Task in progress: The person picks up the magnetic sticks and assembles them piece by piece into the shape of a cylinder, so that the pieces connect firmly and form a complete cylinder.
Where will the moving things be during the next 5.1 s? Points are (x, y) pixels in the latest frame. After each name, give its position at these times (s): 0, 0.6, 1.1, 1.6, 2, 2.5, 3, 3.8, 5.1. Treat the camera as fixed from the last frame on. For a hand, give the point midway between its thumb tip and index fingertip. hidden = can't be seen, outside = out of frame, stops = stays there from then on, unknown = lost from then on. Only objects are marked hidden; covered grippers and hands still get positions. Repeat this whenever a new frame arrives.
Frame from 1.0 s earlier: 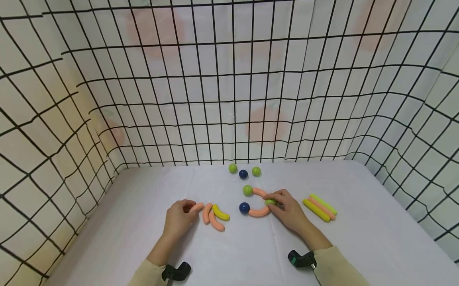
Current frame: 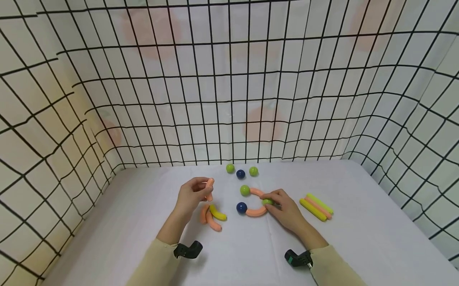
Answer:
curved pink magnetic stick: (209, 188) (229, 190) (233, 192) (235, 195) (236, 197) (236, 199) (236, 199) (237, 199) (239, 196)
left hand: (215, 183) (232, 183) (235, 188) (238, 190) (239, 192) (239, 194) (240, 194) (242, 195) (247, 208)
right hand: (266, 201) (266, 201) (265, 201) (266, 201) (266, 201) (256, 189) (246, 190) (247, 188) (266, 201)

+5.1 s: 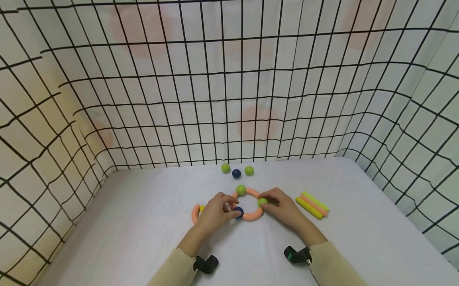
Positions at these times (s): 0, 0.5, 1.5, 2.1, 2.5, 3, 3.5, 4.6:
straight lime green magnetic stick: (316, 202) (316, 202) (316, 202) (316, 202) (316, 202) (310, 196) (312, 194) (312, 186)
right hand: (262, 200) (262, 202) (270, 195) (310, 184) (311, 191) (311, 193) (312, 191) (313, 175)

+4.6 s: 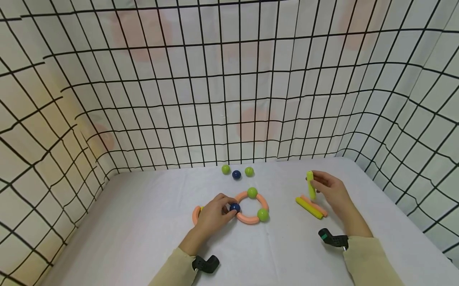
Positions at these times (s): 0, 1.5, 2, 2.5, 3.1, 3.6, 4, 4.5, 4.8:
straight lime green magnetic stick: (311, 185) (251, 180) (251, 180) (253, 180) (253, 181) (252, 180) (248, 179) stops
right hand: (312, 175) (254, 174) (254, 184) (255, 185) (255, 186) (257, 185) (270, 181) (302, 183) (310, 193)

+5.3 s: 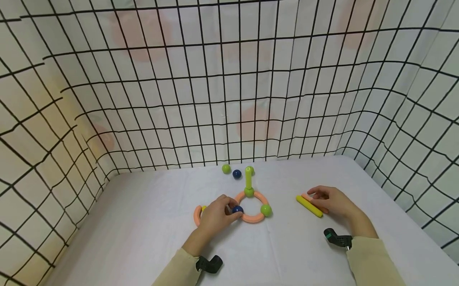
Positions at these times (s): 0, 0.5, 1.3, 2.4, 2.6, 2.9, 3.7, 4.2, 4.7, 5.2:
straight pink magnetic stick: (308, 198) (311, 196) (314, 184) (272, 185) (265, 185) (252, 186) (240, 197) stops
right hand: (310, 196) (311, 194) (315, 175) (273, 179) (266, 178) (254, 178) (242, 189) (241, 192) (245, 191) (261, 185)

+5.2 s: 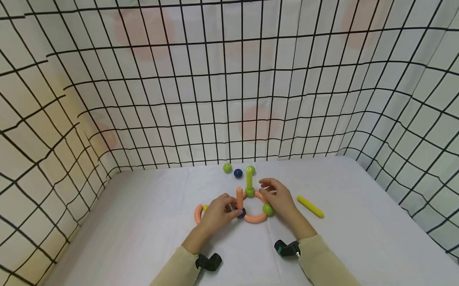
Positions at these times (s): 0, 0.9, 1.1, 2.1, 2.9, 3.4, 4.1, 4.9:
straight yellow magnetic stick: (311, 207) (311, 207) (311, 207) (311, 207) (311, 207) (311, 207) (303, 202) (301, 199)
right hand: (262, 185) (252, 185) (252, 185) (253, 184) (288, 182) (305, 193) (304, 200) (302, 197)

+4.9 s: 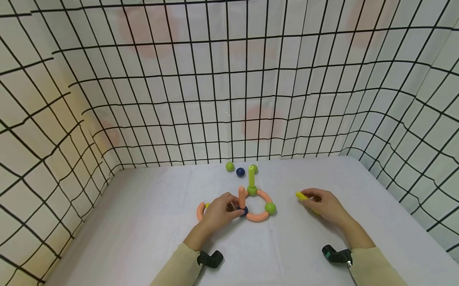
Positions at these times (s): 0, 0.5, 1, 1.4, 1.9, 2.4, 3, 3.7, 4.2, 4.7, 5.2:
straight yellow magnetic stick: (304, 199) (294, 192) (277, 191) (272, 193) (270, 195) (271, 195) (271, 195) (274, 196) stops
left hand: (247, 208) (246, 208) (247, 208) (247, 208) (247, 208) (247, 208) (246, 208) (246, 208) (241, 205) (238, 183) (244, 168)
right hand: (304, 197) (292, 187) (279, 185) (274, 188) (273, 191) (271, 201) (272, 205) (274, 206) stops

